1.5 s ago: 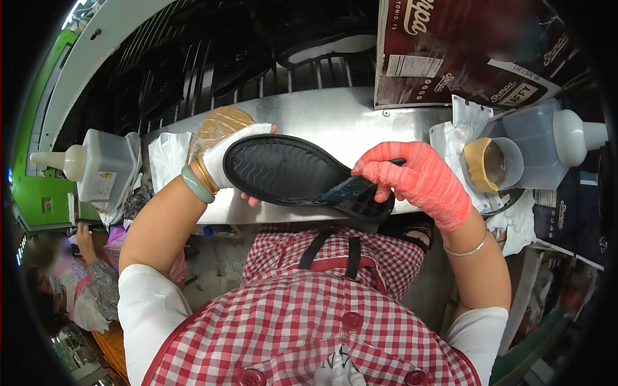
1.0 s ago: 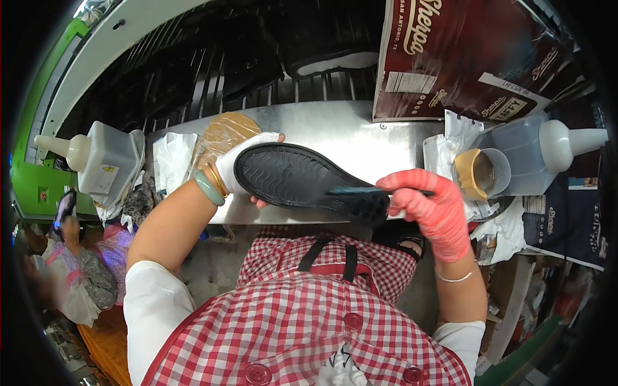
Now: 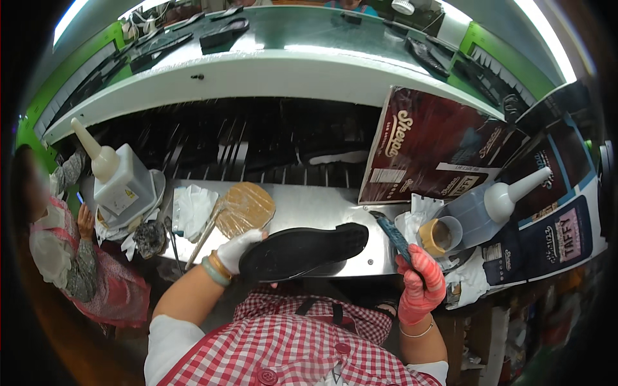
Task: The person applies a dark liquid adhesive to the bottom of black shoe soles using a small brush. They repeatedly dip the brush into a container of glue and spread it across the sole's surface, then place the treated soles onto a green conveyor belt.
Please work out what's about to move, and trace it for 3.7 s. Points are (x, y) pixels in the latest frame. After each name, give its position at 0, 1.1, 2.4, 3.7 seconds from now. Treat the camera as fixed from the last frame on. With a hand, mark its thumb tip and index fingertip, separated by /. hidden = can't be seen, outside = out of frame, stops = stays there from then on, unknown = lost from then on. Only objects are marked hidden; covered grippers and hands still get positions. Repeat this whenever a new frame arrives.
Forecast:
teal glue brush: (396, 238) (418, 225) (454, 241) (365, 250)
black shoe sole: hidden (233, 34) (324, 252) (335, 239)
left hand: (264, 229)/(290, 249) (222, 42)/(207, 33) (302, 243)/(322, 258) (288, 231)/(330, 238)
right hand: (404, 280)/(414, 259) (402, 256)/(419, 250) (466, 236)/(462, 236) (387, 240)/(374, 241)

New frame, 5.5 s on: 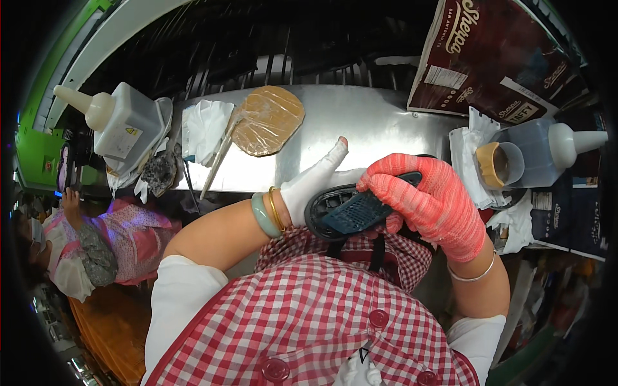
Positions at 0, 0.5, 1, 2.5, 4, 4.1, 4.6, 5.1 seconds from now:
teal glue brush: (365, 207) (361, 204) (408, 218) (424, 166) (420, 182) (416, 186) (398, 200) (371, 203)
black shoe sole: (367, 200) (358, 214) (361, 208) (382, 125) (390, 138) (390, 139) (381, 139) (377, 164)
left hand: (341, 137)/(387, 184) (346, 138)/(381, 202) (341, 139)/(367, 188) (335, 143)/(388, 141) (346, 157)/(389, 158) (343, 151)/(389, 156) (329, 136)/(378, 145) (330, 140)/(374, 152)
right hand: (379, 182)/(367, 187) (371, 186)/(359, 190) (434, 206)/(423, 205) (462, 164)/(438, 153) (442, 176)/(429, 169) (438, 179)/(425, 172) (419, 193)/(408, 186) (391, 192)/(377, 187)

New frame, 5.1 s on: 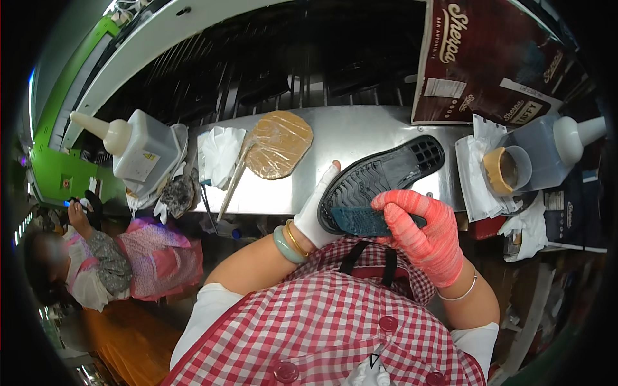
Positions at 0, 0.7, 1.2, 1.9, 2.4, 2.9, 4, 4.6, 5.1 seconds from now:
teal glue brush: (372, 221) (339, 180) (358, 172) (393, 187) (368, 179) (465, 174) (484, 170) (475, 180) (514, 175)
black shoe sole: (380, 181) (347, 197) (350, 186) (351, 187) (359, 202) (364, 177) hidden hidden hidden
black shoe sole: hidden hidden hidden hidden hidden hidden outside outside (168, 0)
left hand: (335, 162)/(377, 170) (335, 155)/(355, 190) (339, 145)/(345, 186) (338, 145)/(338, 182) (353, 159)/(360, 182) (329, 163)/(358, 178) outside/(430, 3) outside (189, 87)/(175, 55)
right hand: (390, 210)/(378, 205) (352, 161)/(342, 167) (369, 154)/(361, 162) (407, 170)/(398, 178) (394, 212)/(387, 187) (515, 219)/(494, 179) (513, 193)/(500, 178) (502, 197)/(491, 186) (537, 193)/(528, 183)

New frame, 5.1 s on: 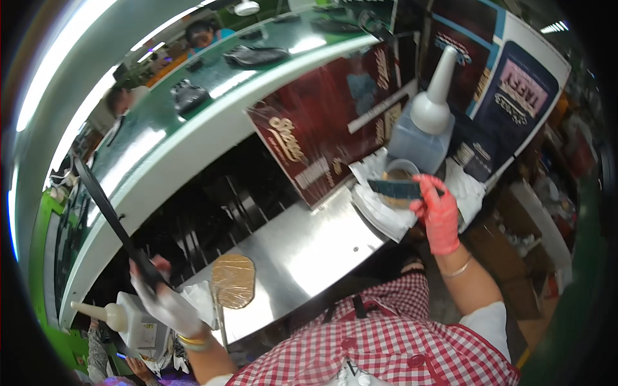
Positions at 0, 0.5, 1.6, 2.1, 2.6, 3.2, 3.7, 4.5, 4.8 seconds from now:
teal glue brush: (400, 189) (414, 182) (336, 253) (326, 266) (324, 286) (320, 298) (307, 303) (325, 297) (349, 275)
black shoe sole: (114, 224) (313, 267) (305, 262) (299, 257) (292, 258) (304, 271) (312, 292) (317, 305) (310, 296)
left hand: (157, 274)/(136, 254) (293, 292)/(289, 280) (264, 279)/(302, 258) (262, 279)/(292, 255) (260, 276)/(288, 250) (269, 274)/(307, 258) (279, 270)/(324, 269) (283, 271)/(330, 290) (282, 276)/(316, 280)
right hand: (427, 183)/(417, 181) (423, 171)/(421, 171) (348, 235)/(340, 236) (336, 252)/(329, 253) (330, 274)/(325, 273) (325, 285)/(319, 285) (302, 287)/(304, 291) (331, 284)/(327, 285) (368, 254)/(362, 256)

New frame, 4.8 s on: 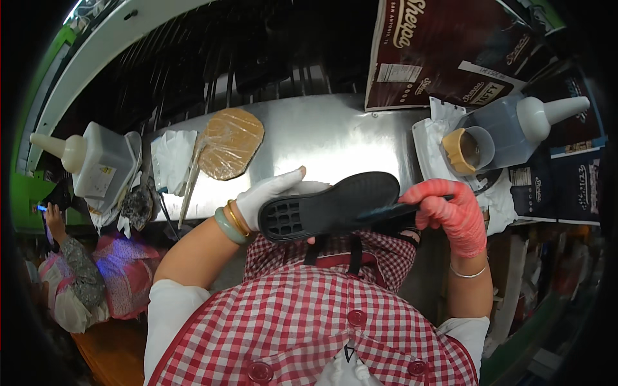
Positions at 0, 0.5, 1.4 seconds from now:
teal glue brush: (391, 209) (488, 159) (423, 174)
black shoe sole: (330, 207) (299, 181) (336, 143)
left hand: (302, 163)/(334, 189) (253, 177)/(297, 182) (296, 155)/(340, 154)
right hand: (431, 199)/(417, 196) (504, 159)/(500, 156) (466, 167)/(448, 164)

